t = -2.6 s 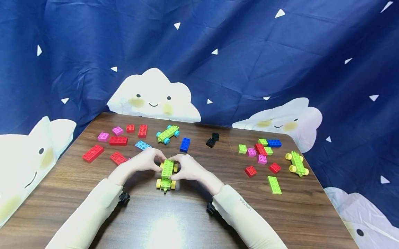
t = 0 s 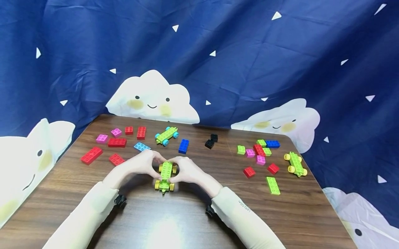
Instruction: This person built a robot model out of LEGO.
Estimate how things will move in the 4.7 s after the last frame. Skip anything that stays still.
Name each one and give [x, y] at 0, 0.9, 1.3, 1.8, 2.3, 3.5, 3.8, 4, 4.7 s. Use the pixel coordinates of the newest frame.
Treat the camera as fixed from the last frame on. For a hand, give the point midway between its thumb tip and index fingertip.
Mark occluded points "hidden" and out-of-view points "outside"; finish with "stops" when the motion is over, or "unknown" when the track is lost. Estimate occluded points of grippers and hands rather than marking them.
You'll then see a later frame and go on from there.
red 2x2 brick: [249, 172] [249, 172] [249, 172] [249, 172] [249, 172] [247, 172] [240, 166] [233, 161] [197, 149]
right hand: [172, 171] [222, 152] [245, 155] [252, 165] [253, 171] [252, 171] [245, 166] [238, 162] [201, 150]

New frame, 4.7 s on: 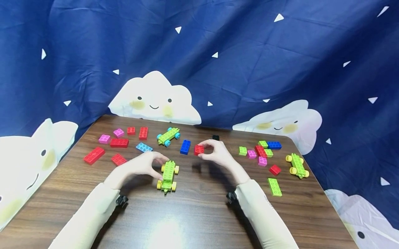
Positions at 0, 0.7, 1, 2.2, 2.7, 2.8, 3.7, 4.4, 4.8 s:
red 2x2 brick: [199, 150] [176, 151] [171, 154] [170, 155] [170, 160] stops
left hand: [171, 169] [173, 153] [174, 154] [174, 154] [173, 160] [173, 160] [174, 163] stops
right hand: [203, 151] [180, 152] [175, 155] [177, 156] [176, 160] [176, 161] stops

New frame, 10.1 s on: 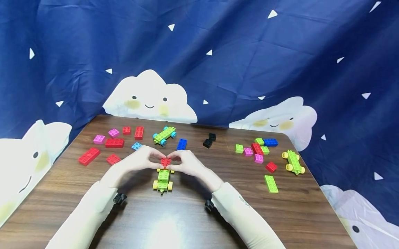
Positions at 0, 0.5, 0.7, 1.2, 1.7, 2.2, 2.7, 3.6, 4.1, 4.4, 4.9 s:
left hand: [170, 163] [173, 156] [175, 154] [182, 155] [181, 158] [175, 162] [176, 162] unknown
right hand: [171, 162] [182, 153] [194, 146] [245, 134] [283, 139] [298, 147] [301, 153] [298, 158] [298, 158] [297, 158] [299, 152]

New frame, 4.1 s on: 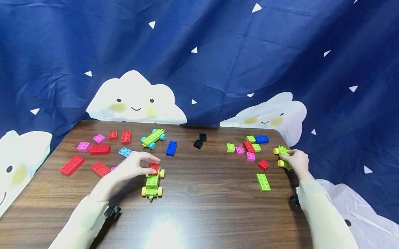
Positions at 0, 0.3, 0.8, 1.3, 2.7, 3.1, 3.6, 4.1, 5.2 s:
lime green car base with yellow wheels: [285, 158] [284, 157] [285, 153] [272, 143] [203, 166] [198, 171] [198, 176] stops
left hand: [164, 166] [164, 166] [163, 166] [163, 166] [183, 159] [196, 167] [199, 172] stops
right hand: [290, 154] [289, 154] [290, 149] [277, 138] [207, 161] [202, 166] [201, 170] [203, 169] [205, 173]

